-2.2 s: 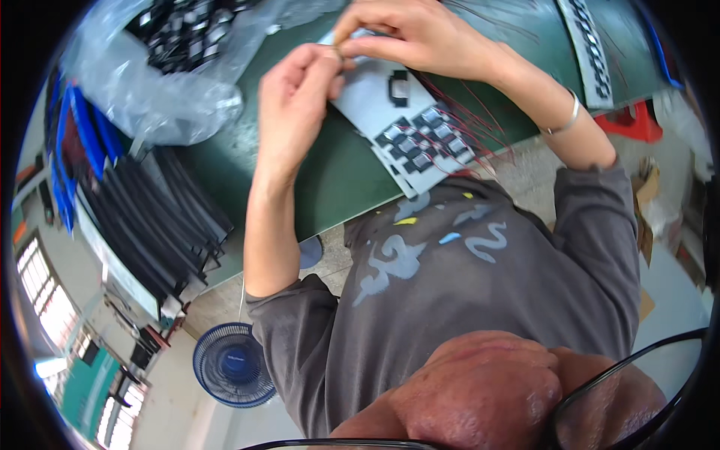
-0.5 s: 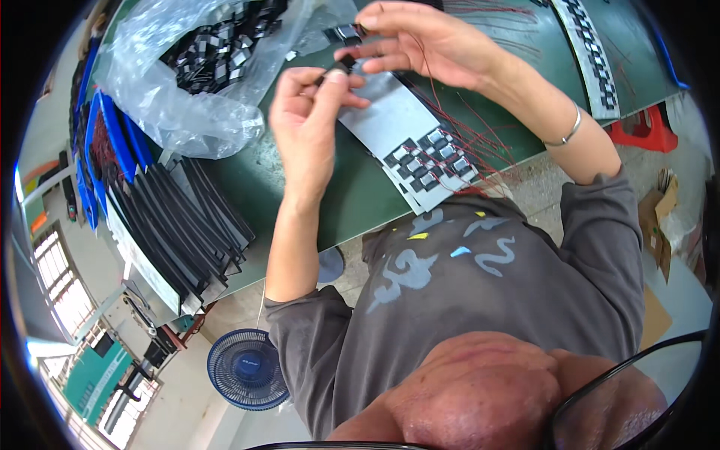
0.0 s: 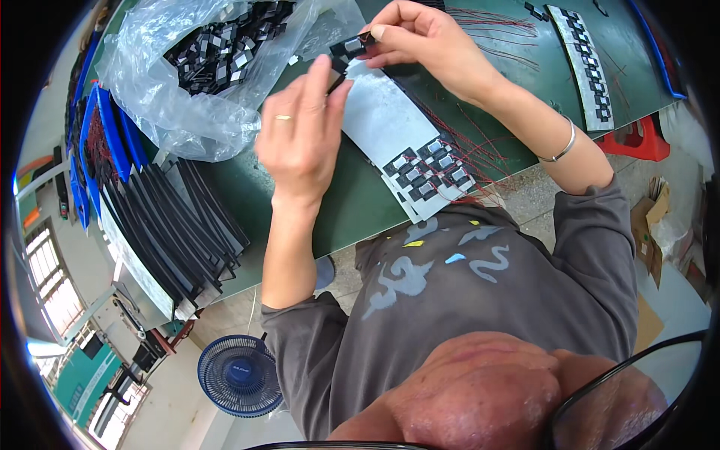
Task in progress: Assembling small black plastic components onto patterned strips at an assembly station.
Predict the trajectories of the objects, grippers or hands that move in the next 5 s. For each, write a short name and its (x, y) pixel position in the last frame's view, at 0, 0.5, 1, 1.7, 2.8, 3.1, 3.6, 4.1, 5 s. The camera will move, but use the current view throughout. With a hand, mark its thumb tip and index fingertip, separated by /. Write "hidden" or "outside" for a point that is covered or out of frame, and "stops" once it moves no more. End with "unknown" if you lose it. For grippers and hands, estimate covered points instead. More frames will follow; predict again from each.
black wired component: (352, 46) (358, 68) (364, 69) hidden hidden hidden hidden hidden hidden
black plastic cover piece: (336, 74) (351, 77) (351, 77) hidden hidden hidden hidden hidden hidden
black wired component: (432, 148) (432, 148) (432, 148) (416, 106) (375, 92) (371, 87) (362, 74) (370, 54) (375, 72)
black plastic cover piece: hidden hidden hidden hidden hidden hidden hidden (304, 60) (369, 76)
left hand: (344, 86)/(330, 59) (354, 87)/(345, 61) (338, 78)/(344, 83) (416, 116)/(403, 88) (376, 95)/(386, 95) (368, 88)/(380, 91) (278, 61)/(269, 50) (306, 69)/(305, 56) (370, 89)/(360, 60)
right hand: (375, 30)/(366, 39) (362, 55)/(358, 65) (376, 85)/(359, 62) (429, 28)/(438, 13) (381, 70)/(388, 63) (377, 73)/(387, 65) (381, 58)/(382, 60) (386, 37)/(374, 46) (376, 59)/(375, 62)

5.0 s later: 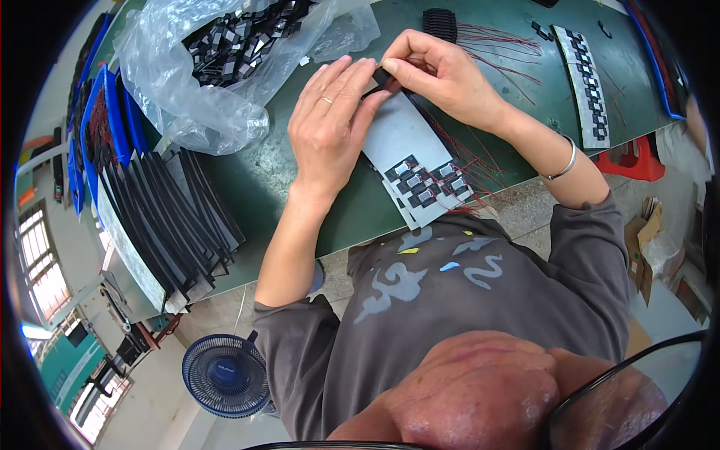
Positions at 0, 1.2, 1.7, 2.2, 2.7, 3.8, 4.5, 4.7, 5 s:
black wired component: (401, 169) (401, 169) (401, 169) (352, 90) (383, 99) (367, 82) (364, 71) (367, 68) (376, 73)
black plastic cover piece: hidden hidden hidden hidden hidden hidden (352, 90) (367, 89) (365, 85)
left hand: (378, 94)/(373, 65) (364, 89)/(360, 90) (394, 139)/(356, 144) (357, 100)/(344, 107) (378, 104)/(390, 108) (255, 75)/(250, 64) (364, 91)/(363, 85) (362, 95)/(369, 86) (363, 94)/(359, 64)
right hand: (388, 65)/(386, 69) (388, 87)/(374, 66) (445, 51)/(453, 41) (380, 68)/(390, 74) (380, 75)/(388, 73) (389, 66)/(389, 68) (392, 51)/(379, 58) (395, 46)/(384, 53) (389, 61)/(385, 65)

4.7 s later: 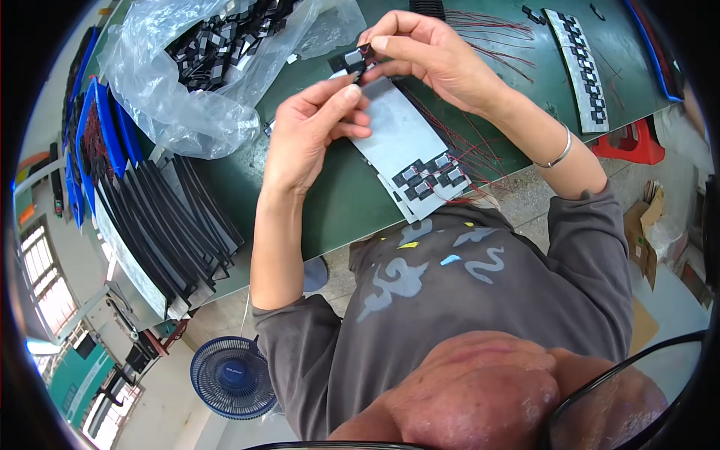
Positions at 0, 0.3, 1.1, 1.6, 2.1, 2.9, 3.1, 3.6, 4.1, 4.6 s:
black wired component: (408, 173) (408, 173) (408, 173) (408, 173) (427, 134) (311, 78) (328, 80) (363, 97) (346, 94) (351, 78)
black plastic cover piece: (269, 128) (269, 128) (269, 128) (269, 128) (269, 128) (269, 128) (269, 128) (269, 128) (269, 128) (281, 103)
left hand: (349, 89)/(356, 79) (351, 87)/(344, 57) (343, 83)/(335, 69) (397, 124)/(374, 85) (422, 140)/(425, 113) (314, 85)/(295, 74) (330, 87)/(335, 81) (364, 103)/(375, 106) (352, 98)/(357, 103) (285, 109)/(281, 98)
right hand: (379, 37)/(370, 44) (375, 53)/(371, 57) (373, 64)/(367, 58) (434, 64)/(434, 49) (424, 25)/(431, 11) (358, 79)/(351, 56) (358, 79)/(360, 67) (366, 77)/(375, 72) (366, 92)/(361, 86) (378, 56)/(382, 59)

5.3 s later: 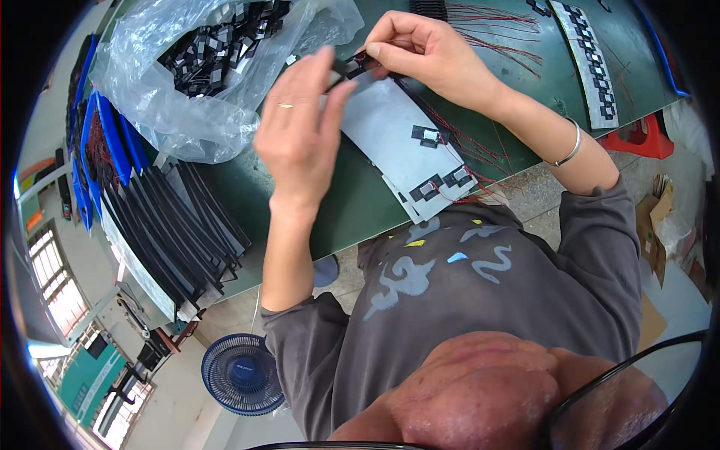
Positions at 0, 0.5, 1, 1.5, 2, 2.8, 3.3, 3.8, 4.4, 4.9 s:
black plastic cover piece: (334, 80) (354, 84) (351, 74) hidden hidden hidden hidden hidden hidden hidden
black wired component: (428, 136) (428, 136) (428, 136) (435, 135) (352, 75) (364, 90) (353, 83) (346, 83) (348, 51) (344, 47)
black plastic cover piece: hidden hidden hidden hidden hidden hidden hidden hidden (269, 64) (357, 73)
left hand: (337, 80)/(326, 50) (362, 91)/(351, 59) (334, 79)/(340, 89) (424, 145)/(431, 126) (351, 84)/(355, 71) (364, 93)/(376, 96) (347, 79)/(350, 89) (251, 53)/(244, 48) (271, 68)/(270, 55) (357, 83)/(349, 56)
right hand: (372, 51)/(370, 57) (366, 65)/(365, 70) (379, 72)/(368, 52) (442, 48)/(450, 29) (359, 63)/(393, 76) (368, 77)/(376, 68) (366, 76)/(367, 70) (366, 64)/(369, 66) (375, 36)/(376, 43) (384, 31)/(367, 39)

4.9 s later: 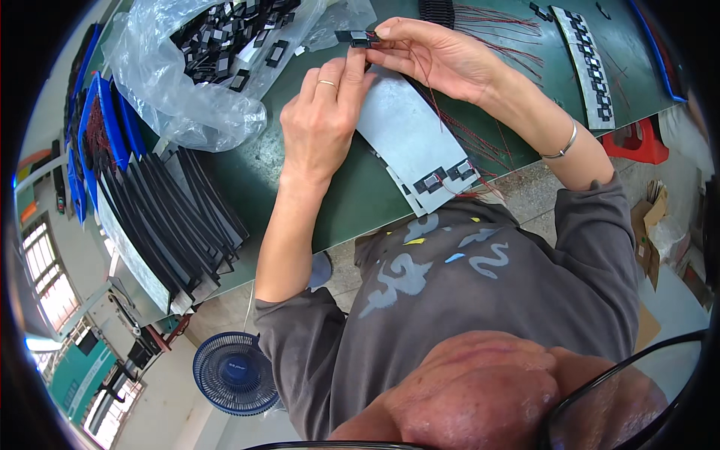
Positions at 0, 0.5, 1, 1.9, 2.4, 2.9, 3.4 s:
black wired component: (357, 38) (367, 56) (362, 53) hidden hidden hidden hidden
black plastic cover piece: (366, 65) (356, 66) (353, 58) hidden hidden hidden hidden
black wired component: (460, 170) (460, 170) (460, 170) (396, 80) (380, 78) (378, 75) (366, 67)
left hand: (365, 75)/(360, 48) (361, 75)/(357, 45) (352, 71)/(343, 55) (398, 90)/(392, 82) (376, 81)/(385, 77) (372, 76)/(383, 79) (327, 62)/(323, 62)
right hand: (395, 26)/(378, 33) (374, 48)/(374, 50) (378, 62)/(367, 40) (410, 35)/(417, 60) (381, 55)/(385, 49) (382, 63)/(392, 58) (390, 54)/(390, 55)

